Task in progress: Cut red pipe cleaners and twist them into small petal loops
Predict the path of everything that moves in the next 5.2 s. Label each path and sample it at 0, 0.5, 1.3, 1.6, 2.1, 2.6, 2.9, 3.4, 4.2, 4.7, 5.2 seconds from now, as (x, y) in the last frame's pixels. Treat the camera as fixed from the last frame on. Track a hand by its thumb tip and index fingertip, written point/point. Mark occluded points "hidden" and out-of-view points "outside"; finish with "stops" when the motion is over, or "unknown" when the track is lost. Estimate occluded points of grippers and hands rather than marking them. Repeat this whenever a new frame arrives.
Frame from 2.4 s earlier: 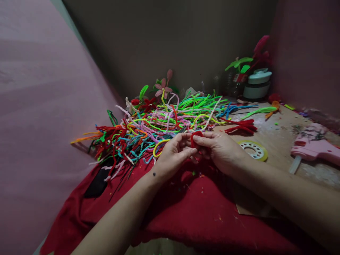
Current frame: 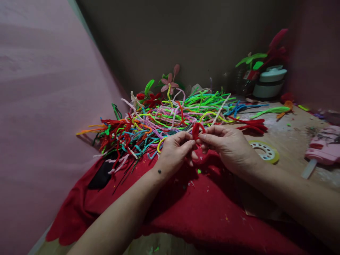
small red pipe cleaner petal loop: (197, 132) (197, 132) (200, 134) (200, 140) (201, 142) (201, 142) (202, 142) (197, 136) (194, 140) (196, 144) (194, 146)
left hand: (198, 141)/(196, 144) (199, 143)/(196, 145) (200, 145)/(200, 144) (200, 144)/(198, 148) (201, 150)/(198, 151) (199, 150)/(203, 157) (200, 152)/(201, 158) (199, 149)/(199, 154) (199, 143)/(189, 146) (198, 142)/(193, 143) (196, 138)/(192, 141)
right hand: (200, 136)/(202, 138) (202, 137)/(200, 141) (198, 142)/(203, 143) (199, 134)/(198, 134) (199, 134)/(202, 141) (201, 133)/(204, 137) (203, 132)/(208, 138) (197, 138)/(199, 142) (194, 145)/(199, 148) (197, 151)/(200, 156) (196, 150)/(200, 156)

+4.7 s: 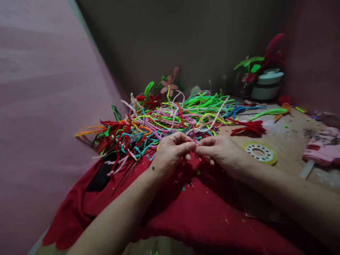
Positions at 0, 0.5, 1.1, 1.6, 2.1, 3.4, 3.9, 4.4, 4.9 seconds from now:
small red pipe cleaner petal loop: (195, 145) (193, 147) (197, 138) (199, 139) (197, 141) (201, 144) (201, 139) (200, 137) (204, 139)
left hand: (197, 143)/(192, 145) (195, 140)/(192, 142) (201, 146)/(198, 150) (196, 147)/(198, 152) (195, 148)/(196, 152) (198, 152)/(197, 153) (200, 148)/(198, 149) (196, 145)/(198, 147) (194, 145)/(198, 147)
right hand: (196, 153)/(199, 157) (195, 151)/(200, 157) (197, 145)/(199, 144) (196, 144)/(199, 145) (196, 143)/(196, 147) (200, 150)/(200, 151) (199, 143)/(202, 147) (199, 145)/(202, 147) (201, 148)/(201, 148)

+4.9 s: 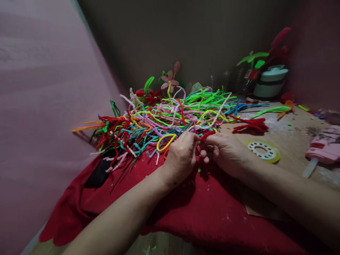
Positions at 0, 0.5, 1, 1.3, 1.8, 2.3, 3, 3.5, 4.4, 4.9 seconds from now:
small red pipe cleaner petal loop: (206, 136) (202, 135) (204, 138) (202, 136) (204, 137) (203, 136) (197, 138) (197, 139) (202, 127) (199, 129)
left hand: (195, 142)/(199, 144) (198, 142)/(197, 148) (200, 144)/(198, 149) (200, 141)/(197, 146) (203, 142)/(202, 145) (202, 140)/(199, 145) (200, 136)/(199, 136) (201, 139)/(198, 143) (194, 132)/(194, 137) (201, 140)/(198, 146)
right hand: (202, 145)/(202, 145) (199, 142)/(198, 142) (202, 128)/(203, 140) (199, 132)/(202, 143) (202, 130)/(204, 139) (204, 128)/(202, 137) (192, 145)/(193, 154) (192, 148)/(197, 160) (199, 135)/(194, 138) (198, 136)/(194, 140)

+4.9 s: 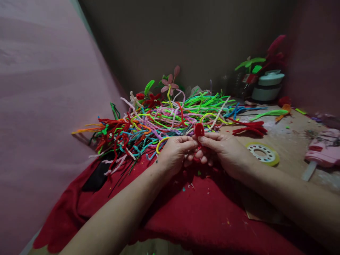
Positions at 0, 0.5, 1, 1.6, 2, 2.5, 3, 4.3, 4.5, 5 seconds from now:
small red pipe cleaner petal loop: (199, 132) (203, 137) (205, 131) (204, 142) (207, 138) (205, 141) (205, 140) (207, 142) (205, 138) (203, 144)
left hand: (201, 143)/(198, 148) (200, 150)/(196, 153) (205, 142)/(199, 141) (200, 145)/(198, 145) (201, 145)/(198, 144) (196, 146)/(200, 147) (195, 140)/(196, 146) (201, 151)/(198, 151) (197, 147)/(195, 153) (206, 153)/(197, 158)
right hand: (198, 139)/(194, 143) (194, 145)/(204, 151) (200, 139)/(202, 143) (201, 132)/(203, 143) (198, 141)/(199, 143) (200, 147)/(204, 153) (200, 144)/(200, 149) (201, 148)/(202, 152) (198, 141)/(201, 148) (200, 138)/(204, 151)

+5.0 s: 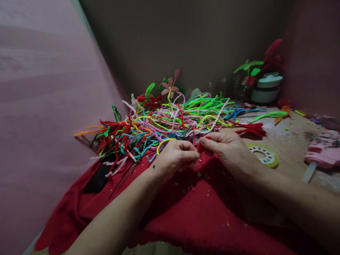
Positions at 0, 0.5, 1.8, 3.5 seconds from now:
small red pipe cleaner petal loop: (202, 145) (203, 137) (233, 118) hidden
left hand: (206, 155)/(197, 159) (200, 150)/(195, 156) (221, 125)/(216, 133) (238, 146)/(230, 157)
right hand: (199, 139)/(203, 152) (197, 140)/(194, 141) (194, 165)/(207, 172) (181, 205)/(209, 220)

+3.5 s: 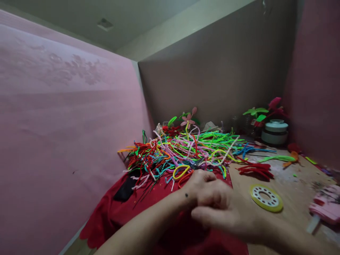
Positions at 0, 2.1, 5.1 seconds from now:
bundle of red, orange and green pipe cleaners: (141, 150) (136, 151) (151, 112)
left hand: (240, 183)/(235, 192) (151, 144)/(154, 141) (148, 117)/(146, 115)
right hand: (196, 215)/(212, 228) (189, 171)/(188, 176) unknown

